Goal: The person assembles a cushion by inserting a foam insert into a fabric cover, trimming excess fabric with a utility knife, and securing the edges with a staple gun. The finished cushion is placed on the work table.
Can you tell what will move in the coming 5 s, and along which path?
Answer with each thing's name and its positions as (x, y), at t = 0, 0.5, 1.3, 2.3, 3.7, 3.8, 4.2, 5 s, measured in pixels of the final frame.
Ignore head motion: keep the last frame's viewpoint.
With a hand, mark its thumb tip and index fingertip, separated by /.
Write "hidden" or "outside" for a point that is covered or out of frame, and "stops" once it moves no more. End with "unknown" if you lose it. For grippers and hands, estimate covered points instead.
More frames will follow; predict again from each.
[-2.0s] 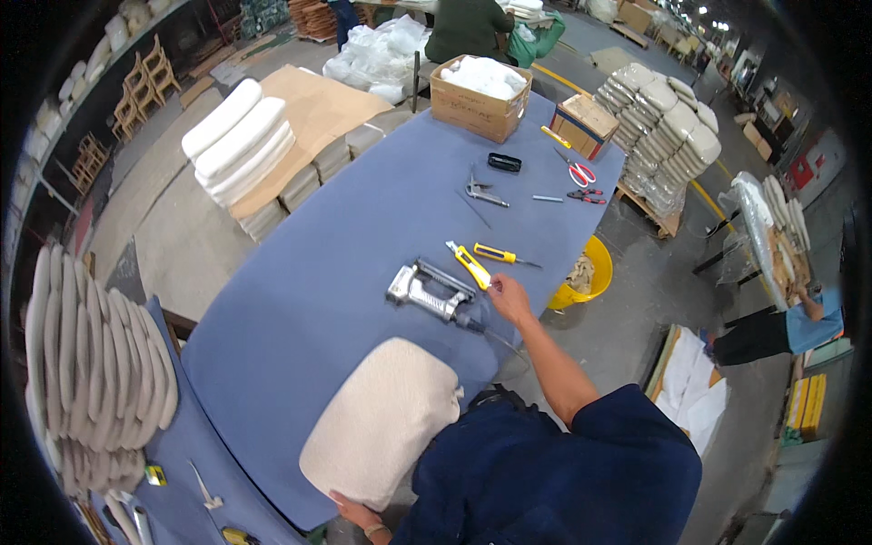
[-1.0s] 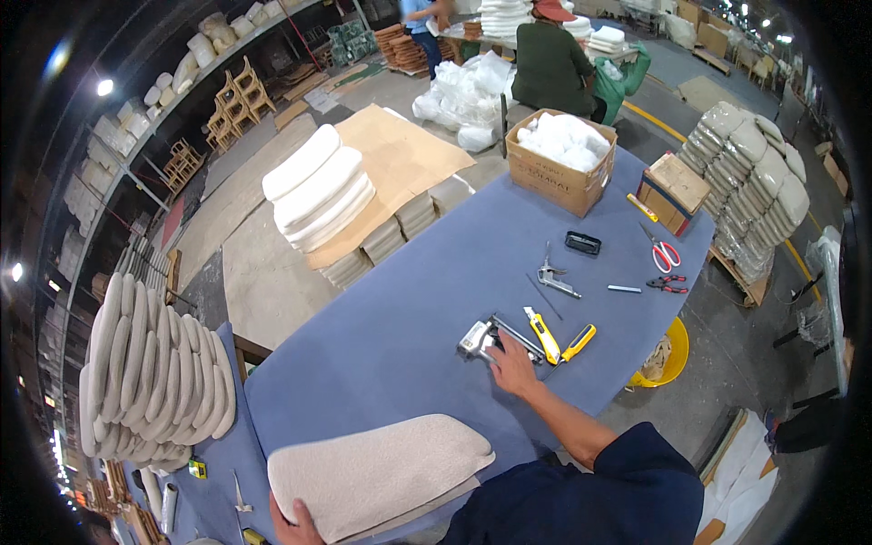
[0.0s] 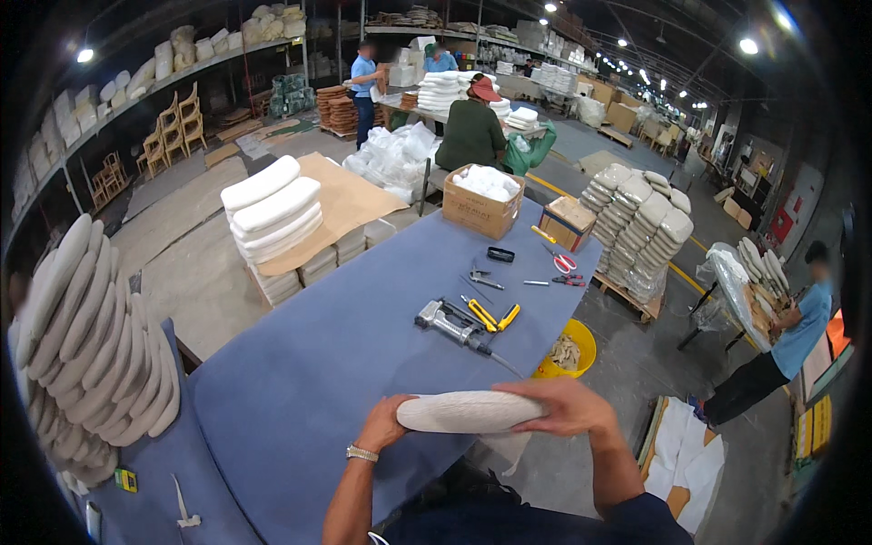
cream fabric-covered cushion: (470, 411) (423, 438) (410, 439) (405, 445) (398, 438) (400, 437) (404, 424) (368, 420)
left hand: (418, 429)/(414, 399) (388, 452)/(364, 431) (386, 484)/(365, 469) (357, 494)/(332, 490) (349, 476)/(355, 472) (349, 475)/(359, 471) (357, 480)/(368, 469) (367, 481)/(345, 468)
right hand: (515, 437)/(497, 388) (479, 402)/(487, 382) (472, 394)/(477, 402) (464, 413)/(466, 421) (471, 407)/(462, 427) (444, 450)/(437, 457) (408, 481)/(399, 465) (353, 465)/(368, 465)

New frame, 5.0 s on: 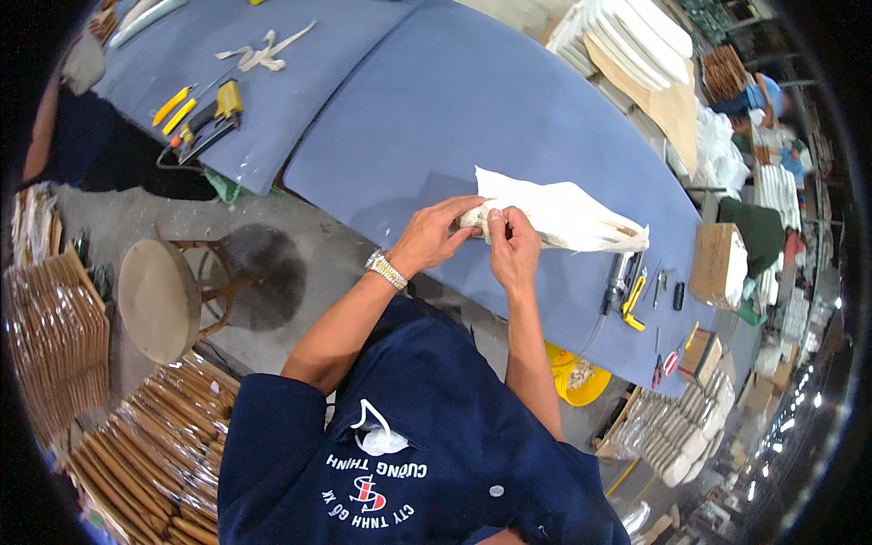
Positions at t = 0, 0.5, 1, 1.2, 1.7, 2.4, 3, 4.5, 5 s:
cream fabric-covered cushion: (559, 215) (556, 208) (553, 207) (551, 213) (541, 230) (546, 235) stops
silver pneumatic staple gun: (620, 279) (620, 279) (620, 279) (620, 279) (620, 279) (642, 284) (494, 291) (482, 284) (475, 278)
left hand: (474, 232)/(481, 201) (469, 226)/(480, 197) (464, 222)/(471, 195) (465, 225)/(470, 201) (451, 230)/(457, 204) (464, 253)/(465, 212) (470, 265)/(481, 220) (451, 253)/(489, 213) (447, 260)/(484, 211)
right hand: (494, 211)/(496, 228) (488, 217)/(483, 232) (479, 218)/(475, 235) (472, 230)/(469, 240) (480, 258)/(477, 257) (640, 290)/(642, 288) (470, 302)/(488, 294) (457, 299)/(478, 281) (455, 296)/(470, 283)

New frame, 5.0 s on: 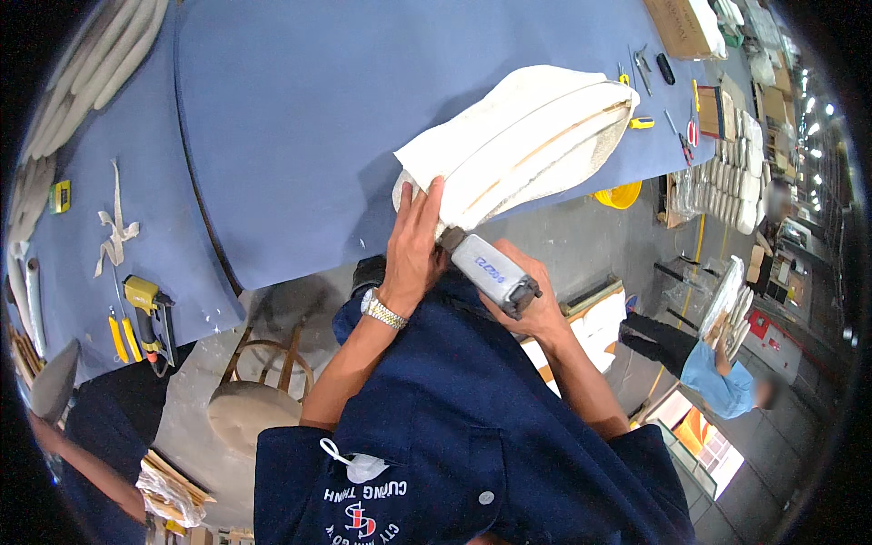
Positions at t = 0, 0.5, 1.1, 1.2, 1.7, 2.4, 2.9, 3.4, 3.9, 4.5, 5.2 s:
cream fabric-covered cushion: (518, 147) (525, 146) (506, 122) (501, 118) (505, 127) (487, 182) (497, 213) (524, 210) (528, 200) (517, 205) (503, 184)
silver pneumatic staple gun: (488, 270) (476, 283) (582, 217) (593, 196) (598, 147) stops
left hand: (441, 239)/(437, 175) (435, 232)/(438, 180) (415, 218)/(403, 153) (413, 215)/(396, 167) (454, 196)/(440, 143) (513, 161)/(539, 96) (557, 187)/(594, 155) (577, 199)/(596, 172) (570, 191)/(587, 170) (572, 191)/(586, 170) (557, 153)/(566, 128)
right hand: (480, 286)/(483, 263) (467, 302)/(478, 266) (560, 226)/(589, 197) (561, 197)/(589, 161) (578, 52)/(561, 53) (553, 138)/(576, 121) (582, 187)/(590, 174) (594, 205)/(599, 201) (591, 175)/(574, 190) (590, 165)/(572, 179) (570, 135)/(558, 147)

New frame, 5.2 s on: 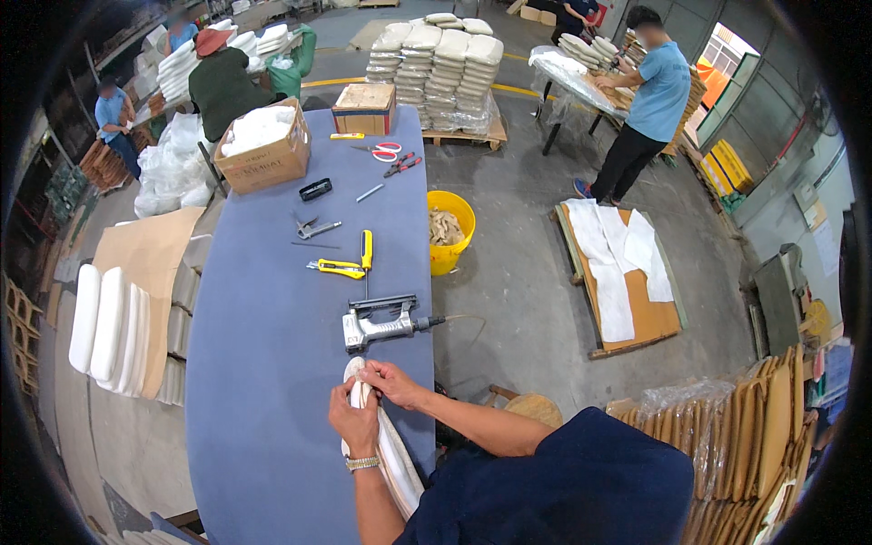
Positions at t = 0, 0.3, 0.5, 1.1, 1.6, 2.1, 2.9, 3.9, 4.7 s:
cream fabric-covered cushion: (388, 447) (380, 446) (380, 448) (386, 451) (383, 449) (380, 446) (365, 435) (368, 437) (369, 442)
silver pneumatic staple gun: (380, 323) (380, 323) (380, 323) (380, 323) (373, 321) (414, 361) (400, 366) (394, 371) (383, 374)
left hand: (371, 392)/(351, 380) (348, 368)/(348, 357) (358, 368)/(351, 351) (380, 380)/(353, 361) (382, 373)/(353, 359) (383, 378)/(356, 358) (393, 389)/(357, 359) (374, 390)/(351, 372) (362, 392)/(337, 367)
right hand: (359, 372)/(368, 384) (360, 371)/(366, 383) (363, 369)/(368, 380) (389, 357)/(391, 375) (383, 333)/(366, 307) (420, 381)/(403, 353) (415, 384)/(390, 358) (405, 387)/(381, 358) (393, 388)/(367, 362)

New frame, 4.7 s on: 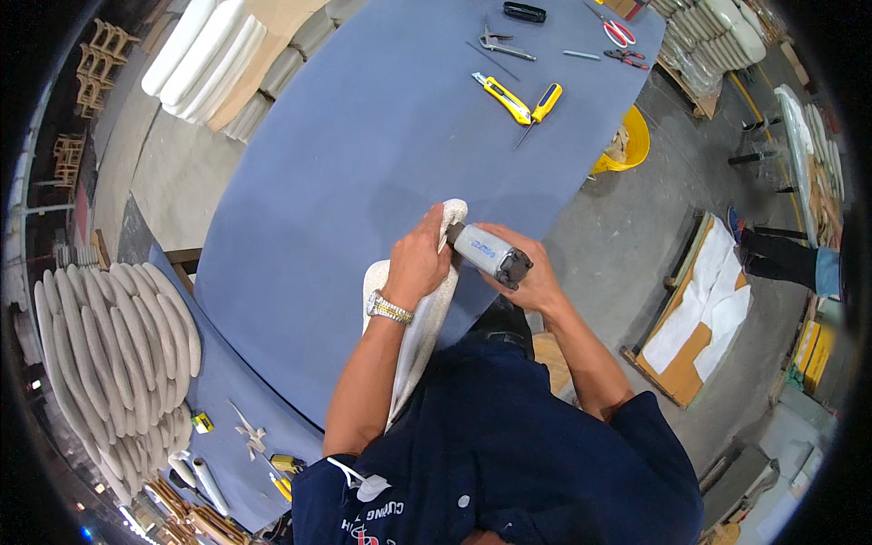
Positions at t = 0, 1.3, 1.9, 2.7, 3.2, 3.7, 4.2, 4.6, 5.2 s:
cream fabric-covered cushion: (420, 311) (408, 277) (387, 237) (398, 254) (400, 254) (405, 254) (412, 253) (415, 251) (411, 211)
yellow utility knife: (504, 98) (504, 98) (344, 165) (340, 168) (353, 156) (359, 152) (373, 163) (362, 175) (402, 221)
silver pneumatic staple gun: (488, 253) (514, 181) stops
left hand: (446, 245)/(438, 202) (385, 199)/(355, 194) (328, 164)/(331, 158) (352, 176)/(333, 172) (362, 164)/(341, 156) (366, 159)/(352, 158) (381, 174)/(365, 176) (376, 180)/(350, 172) (401, 210)/(380, 193)
right hand: (483, 271)/(478, 225) (509, 140)/(506, 122) (367, 174)/(356, 155) (362, 148)/(368, 155) (368, 143)/(375, 152) (373, 139)/(381, 150) (381, 136)/(387, 147) (396, 121)/(398, 132) (581, 200)/(586, 200)

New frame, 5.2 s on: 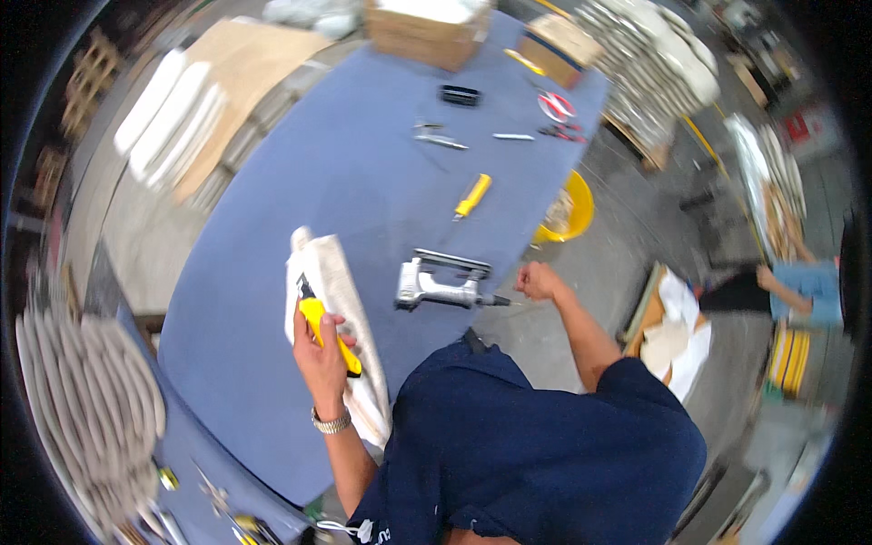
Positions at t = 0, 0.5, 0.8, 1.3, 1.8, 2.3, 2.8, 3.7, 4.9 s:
cream fabric-covered cushion: (334, 320) (326, 306) (328, 320) (305, 361) (309, 407) (329, 421) (373, 371) (385, 367) (372, 368)
yellow utility knife: (324, 331) (377, 310) (397, 310) (400, 274) (375, 299) (387, 316) (368, 286) (402, 301) (379, 337)
left hand: (326, 317)/(310, 297) (381, 322)/(361, 295) (376, 352)/(318, 321) (302, 384)/(286, 379) (327, 415)/(287, 424) (360, 387)/(324, 363) (351, 326)/(335, 313) (334, 307)/(332, 309) (330, 314)/(328, 313)
right hand: (516, 286)/(522, 284) (395, 301)/(380, 303) (378, 306)/(367, 319) (377, 291)/(366, 285) (345, 309)/(340, 304) (365, 306)/(350, 306) (345, 284)/(336, 291) (365, 287)/(371, 292) (354, 327)/(365, 316)

